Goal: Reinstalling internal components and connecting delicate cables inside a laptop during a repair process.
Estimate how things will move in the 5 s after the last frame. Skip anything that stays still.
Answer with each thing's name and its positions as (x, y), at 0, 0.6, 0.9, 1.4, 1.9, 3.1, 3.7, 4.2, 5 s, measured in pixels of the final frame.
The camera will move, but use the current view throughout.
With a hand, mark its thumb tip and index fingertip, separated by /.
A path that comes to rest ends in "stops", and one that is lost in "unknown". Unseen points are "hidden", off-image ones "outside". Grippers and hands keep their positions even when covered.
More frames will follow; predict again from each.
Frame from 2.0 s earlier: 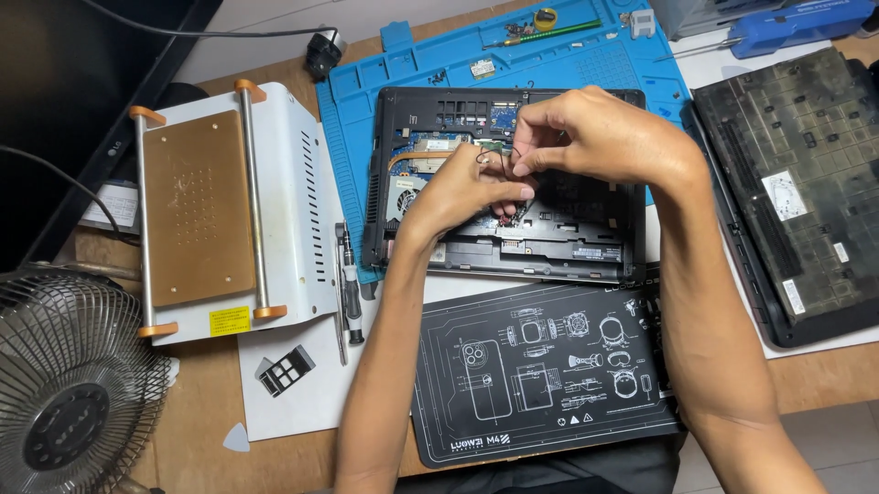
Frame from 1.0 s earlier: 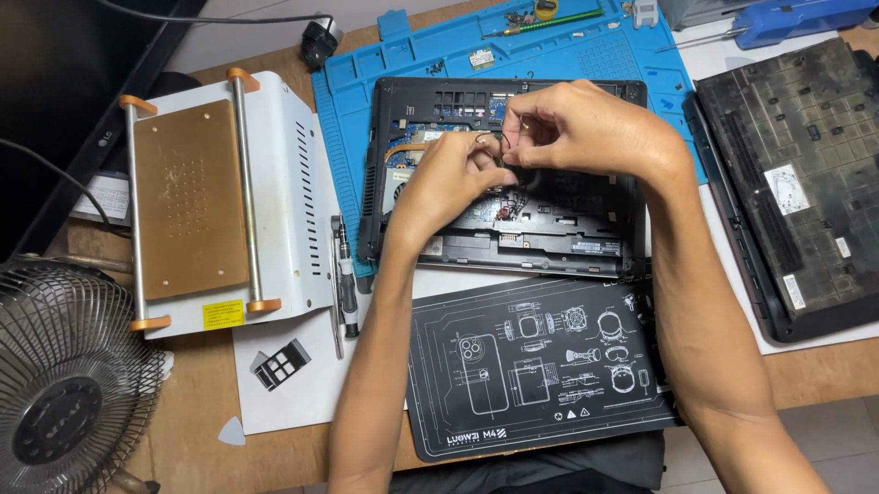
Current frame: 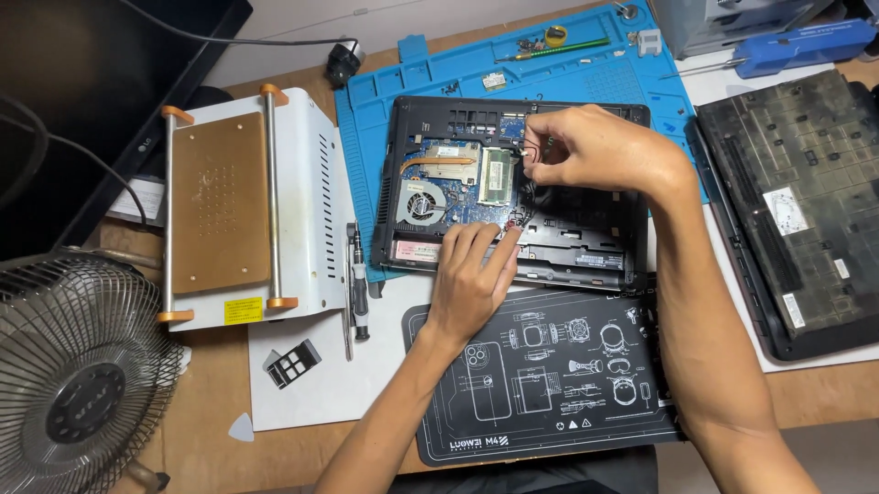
thin black laptop cable: (532, 162) (529, 180) (556, 193) (557, 204) (550, 195) (556, 202) (555, 205) (553, 201) (547, 213)
right hand: (535, 175)/(544, 170) (523, 192)/(528, 188) (526, 212)/(526, 205) (530, 207)/(527, 206) (536, 212)/(537, 211) (529, 205)/(528, 207) (536, 212)/(543, 215) (537, 212)/(544, 212) (532, 207)/(533, 212)

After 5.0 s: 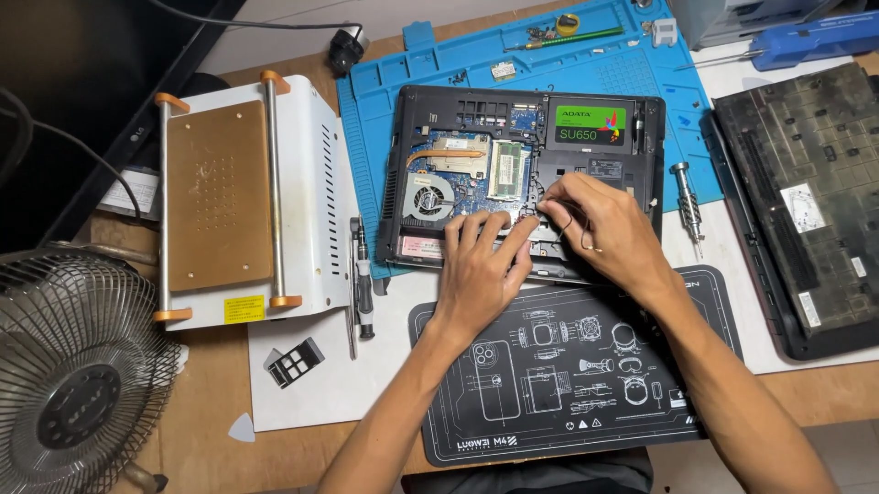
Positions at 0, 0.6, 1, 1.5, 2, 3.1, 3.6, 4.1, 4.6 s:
thin black laptop cable: (562, 209) (560, 217) (563, 197) (569, 210) (566, 185) (551, 181) stops

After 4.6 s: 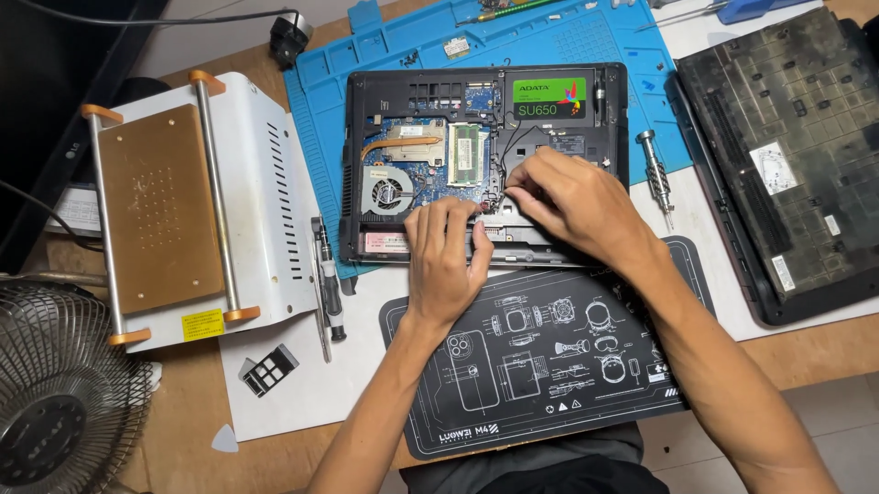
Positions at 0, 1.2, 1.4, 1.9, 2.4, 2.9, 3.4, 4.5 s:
left hand: (475, 225)/(478, 213) (470, 224)/(475, 216) (471, 225)/(480, 218) (474, 227)/(490, 215) (475, 227)/(491, 214) (469, 228)/(488, 215) (474, 230)/(496, 210) (476, 229)/(499, 207)
right hand: (512, 191)/(518, 186) (515, 215)/(524, 212) (515, 208)/(523, 207) (512, 204)/(522, 201) (511, 202)/(514, 198) (511, 194)/(518, 190) stops

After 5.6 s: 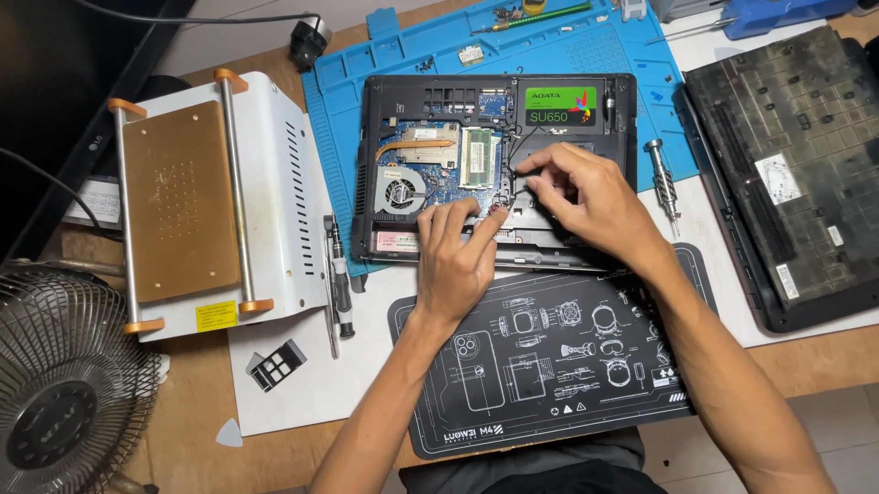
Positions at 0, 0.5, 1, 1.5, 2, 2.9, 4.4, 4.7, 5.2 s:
left hand: (481, 229)/(503, 217) (478, 231)/(502, 218) (480, 231)/(503, 218) (482, 231)/(503, 216) (482, 231)/(503, 217) (494, 233)/(513, 209) (509, 215)/(517, 198) stops
right hand: (531, 182)/(522, 172) (523, 180)/(514, 164) (518, 176)/(516, 174) (525, 174)/(530, 174) (509, 172)/(512, 170) (511, 174)/(506, 166) (512, 170)/(513, 169) (517, 170)/(523, 167) (520, 171)/(539, 173)

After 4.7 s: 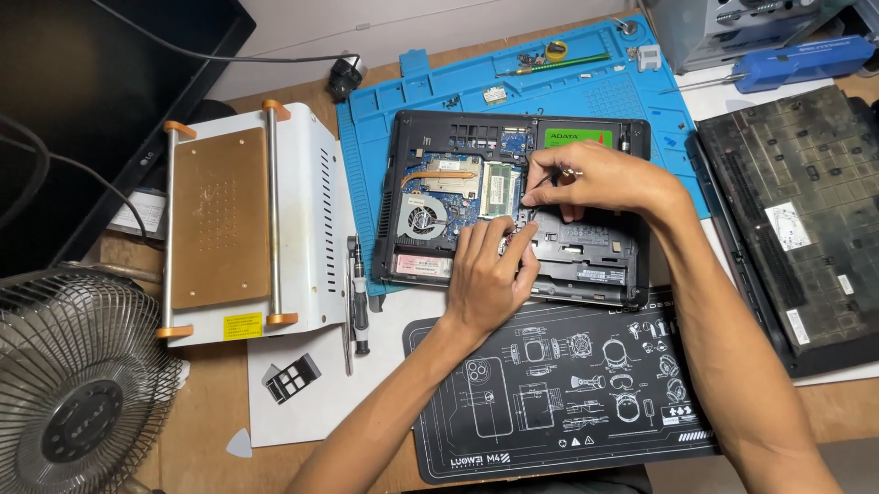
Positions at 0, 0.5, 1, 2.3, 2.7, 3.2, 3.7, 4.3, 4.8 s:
left hand: (522, 246)/(531, 229) (520, 245)/(532, 231) (522, 245)/(532, 223) (521, 245)/(531, 223) (521, 246)/(532, 221) (521, 245)/(531, 223) (522, 243)/(529, 209) stops
right hand: (535, 204)/(540, 202) (538, 206)/(556, 209) (547, 207)/(557, 207) (531, 186)/(539, 185) (531, 189)/(546, 192) (525, 197)/(543, 192) (530, 191)/(542, 191) (528, 190)/(541, 191) (530, 194)/(548, 195)

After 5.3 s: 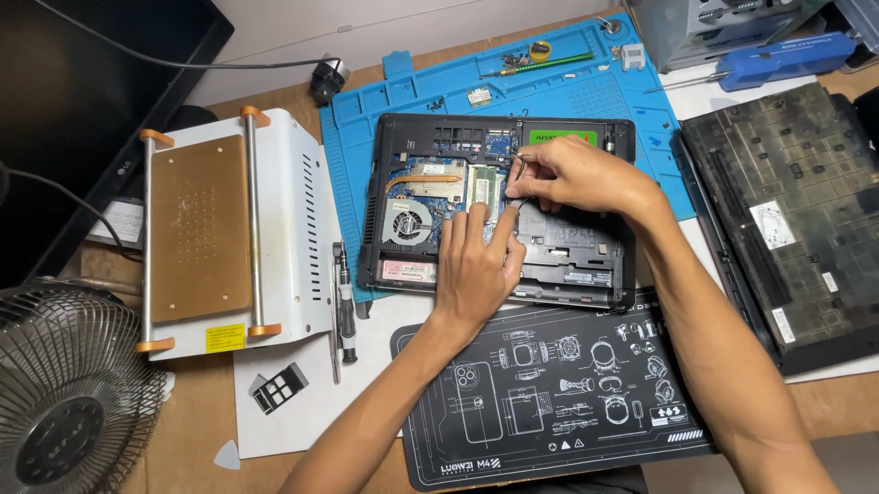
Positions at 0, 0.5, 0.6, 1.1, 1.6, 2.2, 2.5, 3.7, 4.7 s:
left hand: (504, 236)/(512, 213) (498, 231)/(507, 212) (498, 232)/(506, 212) (500, 236)/(508, 210) (499, 235)/(505, 209) (500, 232)/(506, 207) (497, 229)/(508, 211) (489, 229)/(512, 212) (483, 226)/(510, 220)

